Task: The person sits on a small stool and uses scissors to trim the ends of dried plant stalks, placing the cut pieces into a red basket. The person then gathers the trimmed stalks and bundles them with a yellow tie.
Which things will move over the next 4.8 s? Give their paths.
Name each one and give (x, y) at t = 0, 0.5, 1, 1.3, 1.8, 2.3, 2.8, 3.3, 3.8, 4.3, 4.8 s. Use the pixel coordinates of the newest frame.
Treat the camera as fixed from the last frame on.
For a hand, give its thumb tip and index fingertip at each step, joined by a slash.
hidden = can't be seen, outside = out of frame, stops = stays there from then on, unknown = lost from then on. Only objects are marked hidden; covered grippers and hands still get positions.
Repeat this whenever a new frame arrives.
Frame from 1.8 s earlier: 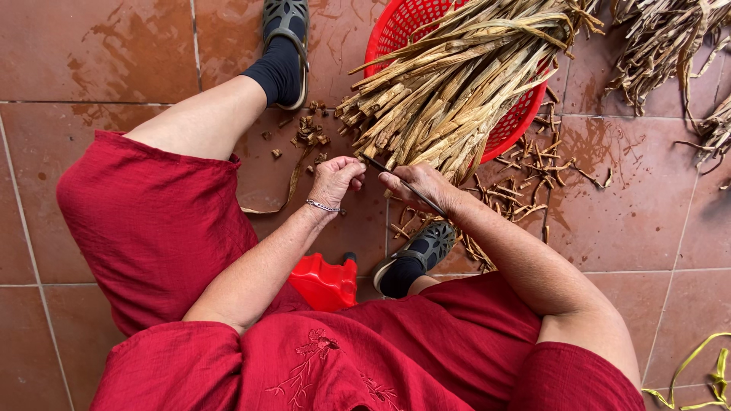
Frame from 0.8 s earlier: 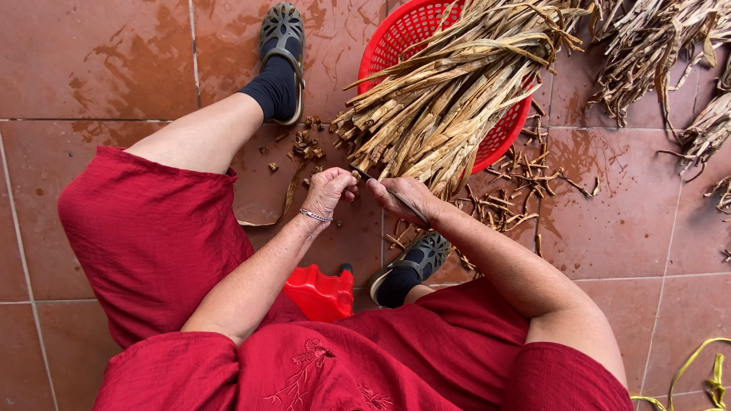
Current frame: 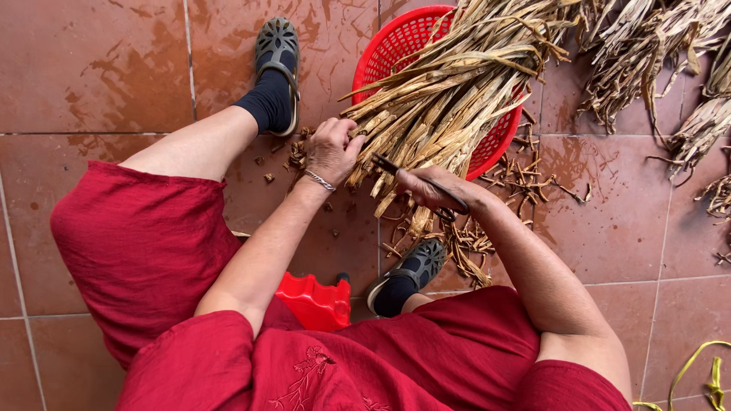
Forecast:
black metal scissors: (416, 182) (402, 173) (399, 172) (397, 176) (394, 174) (466, 167) (494, 210) (469, 222) (457, 217) (453, 207) (485, 218)
left hand: (359, 138)/(353, 132) (356, 138)/(357, 142) (359, 153)/(360, 155) (356, 153)/(358, 155) (356, 159)/(357, 161) (338, 176)/(340, 176) (424, 196)/(418, 197) (418, 195)/(416, 196) (416, 193)/(415, 193) (408, 205)/(407, 205) (410, 234)/(407, 231)
right hand: (400, 175)/(401, 194) (398, 156)/(390, 184) (389, 154)/(382, 186) (381, 165)/(387, 184) (377, 161)/(385, 181) (450, 160)/(447, 173) (481, 200)/(472, 215) (462, 209)/(446, 230) (443, 208)/(445, 225) (442, 202)/(442, 217) (469, 217)/(468, 216)

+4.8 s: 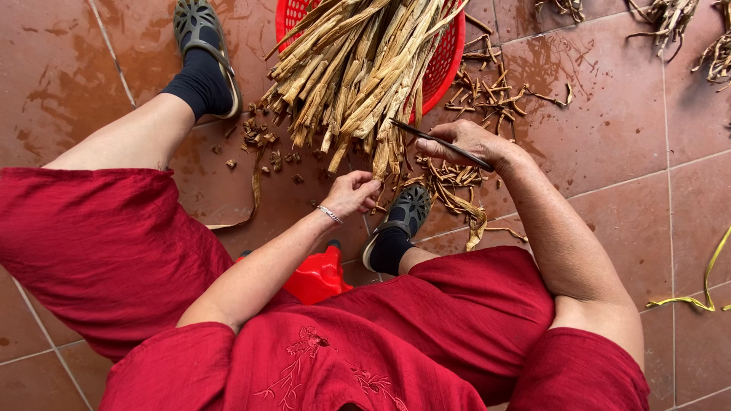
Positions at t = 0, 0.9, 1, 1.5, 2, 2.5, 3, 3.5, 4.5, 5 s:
black metal scissors: (440, 143) (421, 164) (420, 156) (416, 154) (412, 153) (398, 160) (397, 156) (373, 145) (352, 148) (343, 151)
left hand: (377, 183)/(375, 182) (335, 154)/(335, 144) (340, 156)/(341, 140) (354, 156)/(353, 147) (351, 141)/(350, 145) (352, 148)/(352, 151) (308, 129)/(300, 129) (307, 125)/(291, 121) (302, 139)/(306, 143) (304, 143)/(307, 146)
right hand: (418, 145)/(426, 146) (397, 159)/(424, 179) (400, 150)/(412, 173) (394, 147)/(416, 165) (396, 145)/(403, 170) (375, 154)/(382, 168) (373, 162)/(388, 167) (350, 145)/(367, 158) (331, 144)/(348, 162) (321, 150)/(346, 160)

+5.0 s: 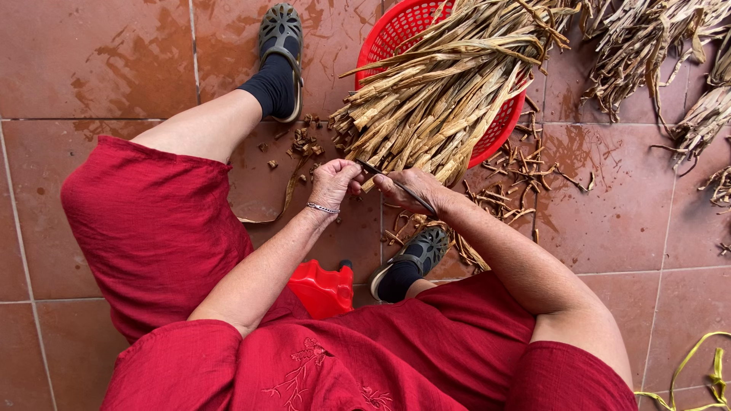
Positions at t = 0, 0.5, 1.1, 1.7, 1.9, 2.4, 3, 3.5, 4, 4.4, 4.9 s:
black metal scissors: (395, 185) (426, 192) (505, 151) (520, 117) (498, 81) (437, 47) (482, 116) (511, 132) (503, 140) (551, 93) (536, 130)
red plastic basket: (441, 86) (441, 86) (441, 86) (441, 86) (441, 86) (441, 86) (438, 77) (439, 78) (428, 82) outside outside
bunch of trimmed dried stalks: (436, 91) (436, 91) (461, 86) (464, 86) (462, 79) (460, 76) (441, 84) (437, 88) (428, 85) (376, 21) outside
left hand: (357, 166)/(359, 169) (322, 163)/(321, 153) (411, 105)/(392, 33) (408, 91)/(394, 74) (432, 127)/(408, 58) (388, 127)/(397, 71) (368, 95)/(373, 64) (371, 58)/(364, 60) (356, 79)/(350, 80) (308, 37)/(315, 37) (313, 20)/(313, 24)
right hand: (378, 179)/(393, 193) (401, 192)/(406, 189) (491, 140)/(489, 150) (515, 97)/(504, 104) (494, 57)/(484, 71) (432, 62)/(441, 25) (466, 110)/(491, 121) (504, 118)/(508, 133) (492, 133)/(497, 135) (534, 84)/(538, 85) (522, 120)/(527, 123)

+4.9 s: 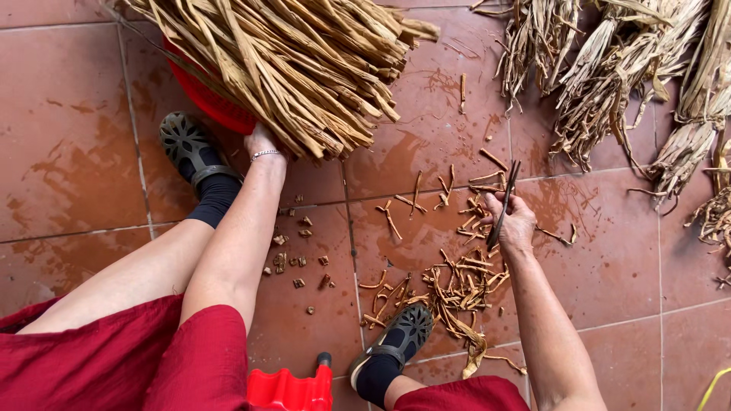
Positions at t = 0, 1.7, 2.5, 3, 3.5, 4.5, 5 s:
black metal scissors: (504, 203) outside (523, 382) (535, 366) (555, 380) (530, 387) outside
red plastic basket: (251, 57) hidden (228, 88) (228, 88) (228, 88) hidden hidden
bunch of trimmed dried stalks: (291, 57) hidden hidden hidden (300, 15) stops
right hand: (488, 195)/(494, 194) outside (496, 385)/(530, 369) (514, 374)/(547, 358) (533, 386)/(558, 379) (521, 387)/(529, 385) outside

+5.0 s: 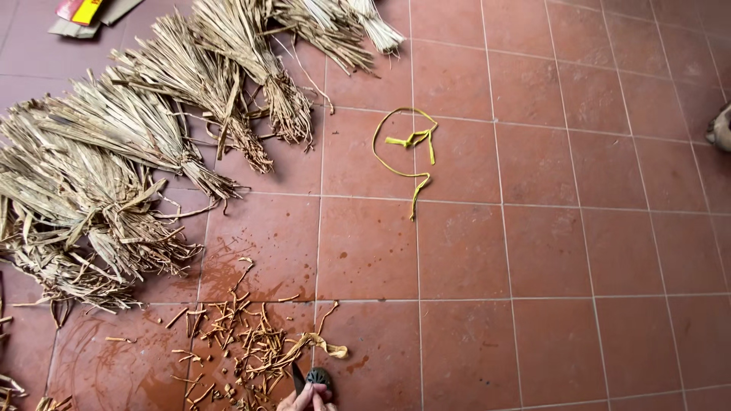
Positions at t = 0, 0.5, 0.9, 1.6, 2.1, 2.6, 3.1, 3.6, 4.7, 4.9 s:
black metal scissors: (300, 382) (225, 313) (241, 226) (357, 91) outside (356, 11) (332, 36) (321, 38) (313, 26) (315, 26)
flared bundle of pale strips: (365, 14) (365, 14) (365, 14) (365, 14) (365, 14) (365, 14) (365, 14) (365, 14) outside outside
left hand: (319, 369)/(335, 375) (230, 289)/(230, 298) (249, 207)/(252, 208) (351, 74)/(355, 80) outside (357, 3)/(355, 8) (334, 29)/(332, 32) (322, 28)/(320, 31) (310, 10)/(307, 10) (314, 11)/(310, 13)
right hand: (311, 401)/(321, 377) (375, 321)/(379, 310) (371, 234)/(374, 226) (435, 59)/(435, 55) outside outside (313, 3)/outside (322, 2)/outside outside outside

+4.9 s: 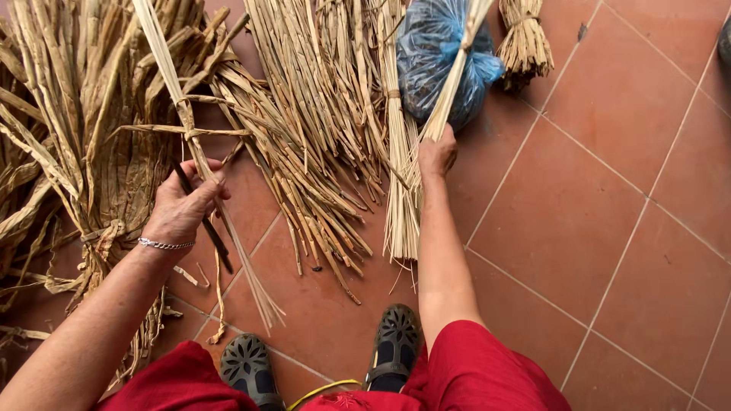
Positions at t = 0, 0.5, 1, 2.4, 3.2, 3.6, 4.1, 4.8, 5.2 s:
black metal scissors: (202, 215) (216, 222) (204, 212) (221, 224) (196, 224) (201, 229) (239, 226) (417, 220) (372, 221)
thin bundle of pale strips: (191, 135) (196, 142) (186, 137) (197, 139) (181, 139) (207, 150) (260, 159) (480, 171) (583, 193)
flared bundle of pale strips: (461, 57) (295, 66) (132, 57) (163, 143) (175, 191) (169, 194) (202, 190) (418, 138) (546, 192)
thick bundle of pale strips: (396, 120) (396, 120) (396, 120) (419, 130) (561, 195) (538, 209) (565, 230) stops
left hand: (221, 177)/(219, 167) (229, 185)/(226, 182) (207, 177)/(208, 172) (232, 193)/(226, 185) (213, 191)/(204, 183) (221, 206)/(213, 201) (264, 196)/(251, 188) (446, 220)/(437, 201) (396, 213)/(391, 208)
right hand: (426, 135)/(438, 124) (289, 108)/(279, 94) (189, 124)/(176, 107) (421, 172)/(431, 158) (511, 240)/(526, 241) (521, 245)/(518, 246) (558, 258)/(570, 260) (437, 253)/(451, 235) (526, 262)/(533, 261)

